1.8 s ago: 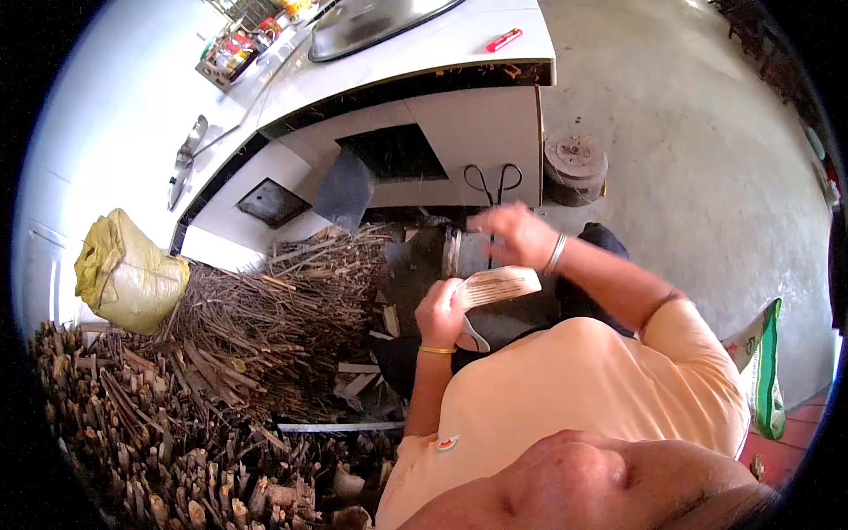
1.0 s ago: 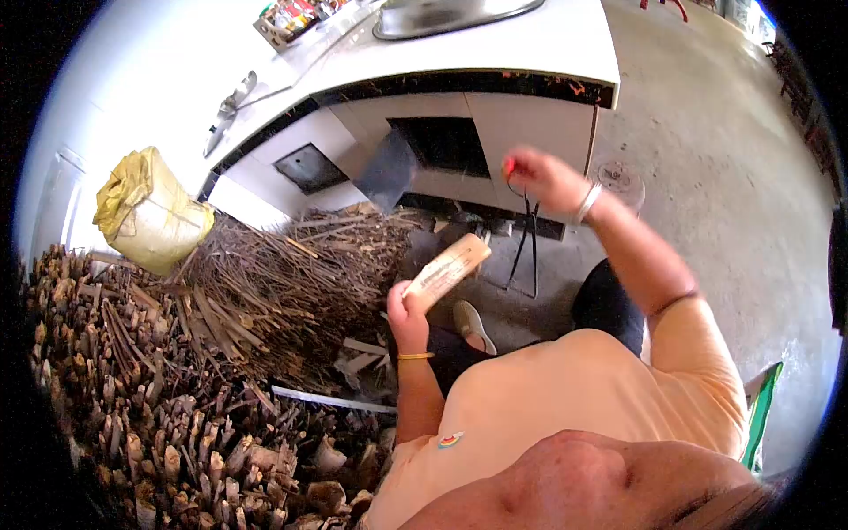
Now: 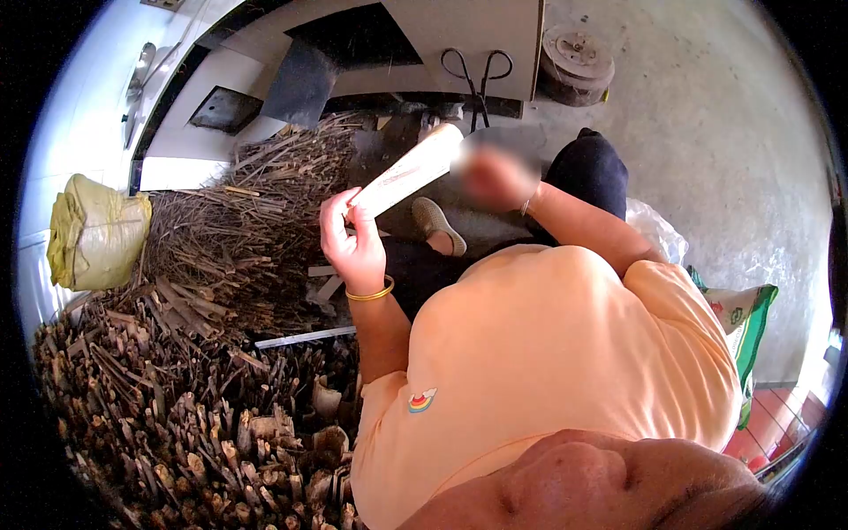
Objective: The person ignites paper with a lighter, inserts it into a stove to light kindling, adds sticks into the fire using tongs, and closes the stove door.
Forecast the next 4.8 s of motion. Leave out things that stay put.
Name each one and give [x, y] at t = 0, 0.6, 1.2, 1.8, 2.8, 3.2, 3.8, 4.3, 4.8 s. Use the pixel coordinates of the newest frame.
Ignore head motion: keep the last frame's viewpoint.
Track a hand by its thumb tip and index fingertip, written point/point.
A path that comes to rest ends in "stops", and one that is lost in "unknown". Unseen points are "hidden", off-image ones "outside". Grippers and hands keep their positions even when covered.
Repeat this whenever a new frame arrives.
red lighter: hidden hidden [476, 172] [482, 127] outside stops
pale folded paper strip: [405, 174] [408, 173] [412, 172] [396, 179] [390, 201] [387, 197] [365, 169] [348, 160] [320, 123]
long black iron tongs: [478, 103] [478, 103] [478, 103] [478, 103] [478, 103] [473, 110] [521, 201] [512, 178] [443, 111]
left hand: [358, 201]/[353, 193] [360, 201]/[352, 193] [358, 201]/[350, 193] [344, 215]/[339, 206] [353, 230]/[351, 221] [354, 222]/[350, 215] [342, 190]/[338, 184] [332, 178]/[327, 170] [321, 146]/[317, 140]
right hand: [472, 157]/[471, 175] [473, 156]/[473, 174] [472, 156]/[481, 181] [483, 123]/[483, 130] [497, 88]/[502, 82] [492, 62]/[499, 53] [505, 199]/[499, 220] [547, 179]/[539, 209] [479, 146]/[474, 156]

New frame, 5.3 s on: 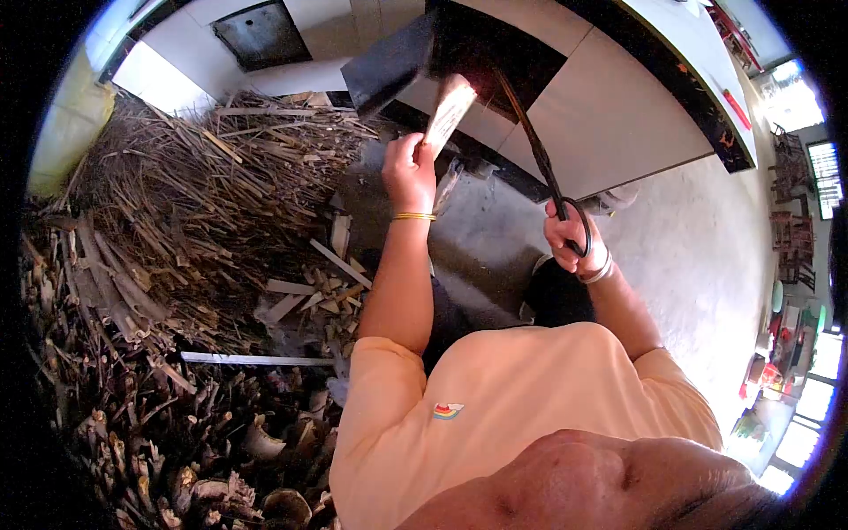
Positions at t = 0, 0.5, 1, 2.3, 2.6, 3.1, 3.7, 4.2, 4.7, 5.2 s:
pale folded paper strip: [448, 115] [446, 115] [478, 80] hidden hidden hidden hidden hidden hidden hidden
long black iron tongs: [543, 162] [558, 158] [576, 175] [587, 178] [587, 178] [587, 178] [587, 179] [587, 181] [588, 185] [589, 192]
left hand: [426, 145]/[420, 137] [432, 147]/[425, 138] [458, 100]/[459, 94] [496, 41]/[490, 39] [492, 39]/[486, 39] [486, 38]/[484, 30] [495, 49]/[499, 35] [501, 40]/[495, 31] [497, 47]/[493, 42] [496, 49]/[495, 44]
right hand: [555, 223]/[553, 216] [579, 240]/[567, 224] [589, 259]/[583, 239] [604, 261]/[594, 237] [604, 259]/[593, 239] [605, 264]/[593, 238] [604, 259]/[591, 241] [600, 257]/[590, 242] [594, 264]/[590, 239] [607, 270]/[593, 250]

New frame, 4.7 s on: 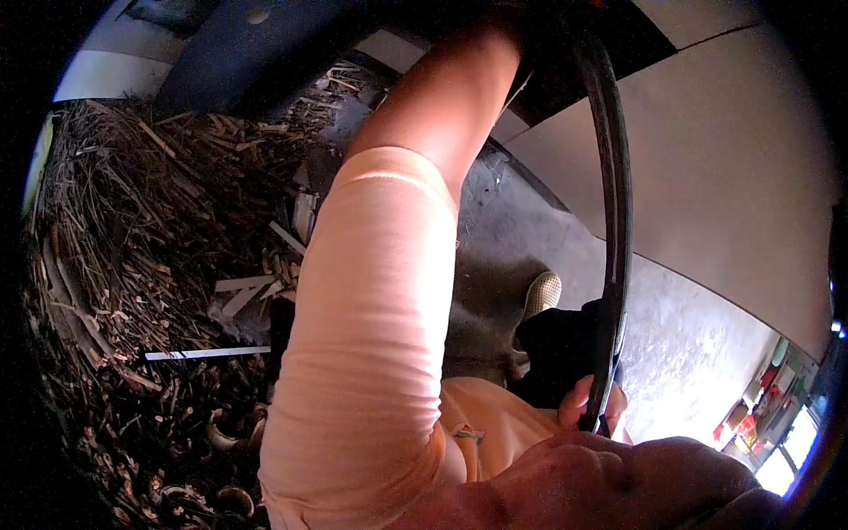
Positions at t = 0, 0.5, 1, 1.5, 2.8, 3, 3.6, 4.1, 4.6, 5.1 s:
long black iron tongs: [616, 285] [615, 288] [611, 283] [600, 311] [445, 348] [468, 384] [432, 388] [466, 478] [319, 445] [435, 211]
left hand: outside outside outside [397, 315]/[397, 299] [393, 264]/[389, 251] [376, 260]/[375, 247] [367, 258]/[366, 245] [372, 257]/[372, 243] [370, 265]/[370, 250] [356, 258]/[361, 244]
right hand: [556, 436]/[574, 390] [572, 444]/[573, 401] [573, 448]/[570, 406] [561, 442]/[567, 382] [466, 419]/[464, 393] [488, 461]/[488, 425] [460, 444]/[457, 425] outside/[483, 496] [360, 485]/[372, 454] [423, 219]/[428, 239]

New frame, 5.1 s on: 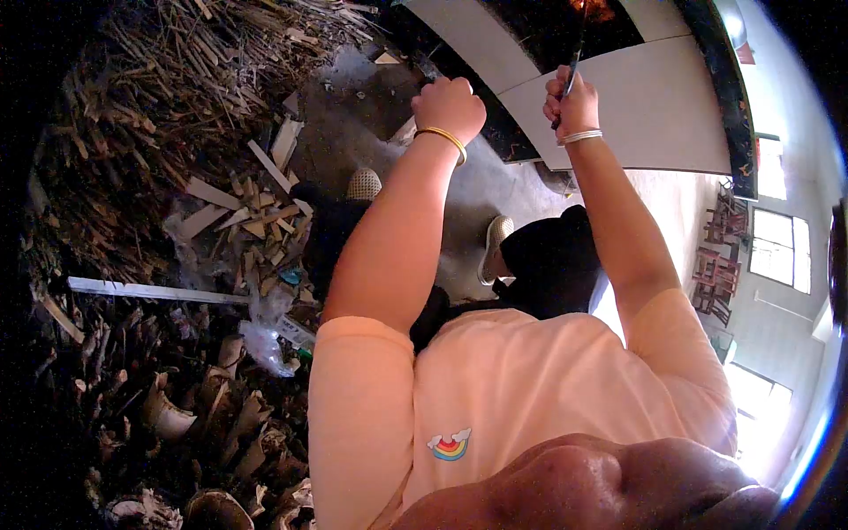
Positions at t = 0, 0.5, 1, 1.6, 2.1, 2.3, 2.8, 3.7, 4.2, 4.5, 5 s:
long black iron tongs: [576, 60] [570, 58] [581, 63] [545, 240] [620, 248] [643, 249] [639, 235] [638, 239] [638, 226] [643, 227] [652, 231]
square metal stove door: outside outside outside outside outside [601, 15] [605, 1] stops
left hand: [470, 98]/[462, 97] [480, 99]/[474, 96] [478, 96]/[469, 93] [431, 108]/[425, 105] [376, 127]/[368, 126] [395, 125]/[387, 123] [382, 129]/[378, 131] [384, 134]/[381, 135] [400, 127]/[392, 130] [437, 125]/[427, 125] [552, 89]/[536, 57]
right hand: [564, 64]/[559, 76] [558, 65]/[549, 90] [569, 88]/[546, 107] [573, 308]/[559, 309] [654, 302]/[613, 310] [666, 302]/[631, 304] [659, 291]/[625, 289] [660, 296]/[623, 290] [660, 276]/[626, 269] [666, 278]/[631, 270] [683, 283]/[646, 279]

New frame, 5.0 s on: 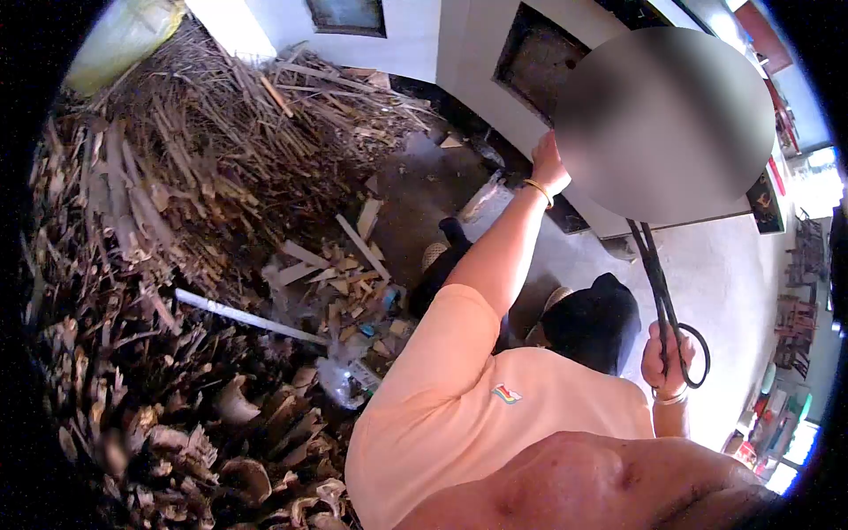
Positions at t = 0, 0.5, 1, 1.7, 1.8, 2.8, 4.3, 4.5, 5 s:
long black iron tongs: [659, 285] [627, 240] [376, 144] [352, 154] [359, 150] [420, 117] [625, 230] [694, 336] [679, 381]
square metal stove door: [538, 60] [538, 60] [538, 60] [538, 60] [538, 60] [538, 60] [560, 53] [573, 71] [536, 77]
thin bamboo stick: hidden hidden hidden hidden hidden hidden [437, 38] [520, 63] [585, 167]
left hand: [575, 157]/[555, 130] [589, 148]/[574, 118] [590, 145]/[575, 115] [591, 153]/[574, 116] [592, 156]/[574, 116] unknown
right hand: [693, 336]/[656, 335] [685, 311]/[648, 304] [434, 171]/[435, 182] [380, 185]/[391, 171] [386, 179]/[395, 167] [488, 146]/[493, 132] [677, 326]/[657, 303] [704, 419]/[706, 406] [677, 450]/[680, 435]

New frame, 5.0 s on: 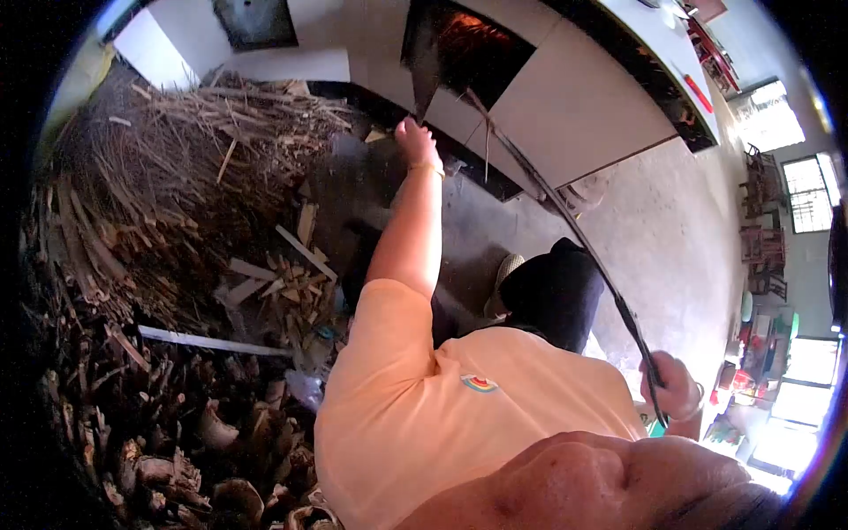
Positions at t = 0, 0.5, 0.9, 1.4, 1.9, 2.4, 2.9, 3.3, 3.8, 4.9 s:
long black iron tongs: [628, 318] [523, 170] [461, 82] [522, 170] [605, 290] [420, 175] [287, 122] [263, 108] [256, 121] [573, 300]
square metal stove door: [425, 60] [387, 91] [391, 82] [386, 94] [422, 79] [427, 53] [418, 42] [418, 42] [418, 42] [467, 51]
bunch of dry sticks: hidden hidden hidden hidden hidden hidden hidden hidden [206, 99] [368, 107]
left hand: [408, 120]/[415, 118] [381, 117]/[382, 120] [393, 116]/[390, 121] [396, 122]/[391, 128] [441, 124]/[449, 132] [489, 110]/[477, 105] [491, 106]/[478, 97] [491, 100]/[475, 92] [495, 100]/[474, 91] [478, 151]/[469, 141]
right hand: [645, 386]/[644, 371] [539, 238]/[534, 230] [472, 112]/[476, 126] [528, 236]/[531, 238] [622, 357]/[621, 355] [504, 234]/[494, 232] [349, 90]/[316, 138] [310, 81]/[277, 121] [290, 138]/[283, 144] [623, 384]/[615, 372]

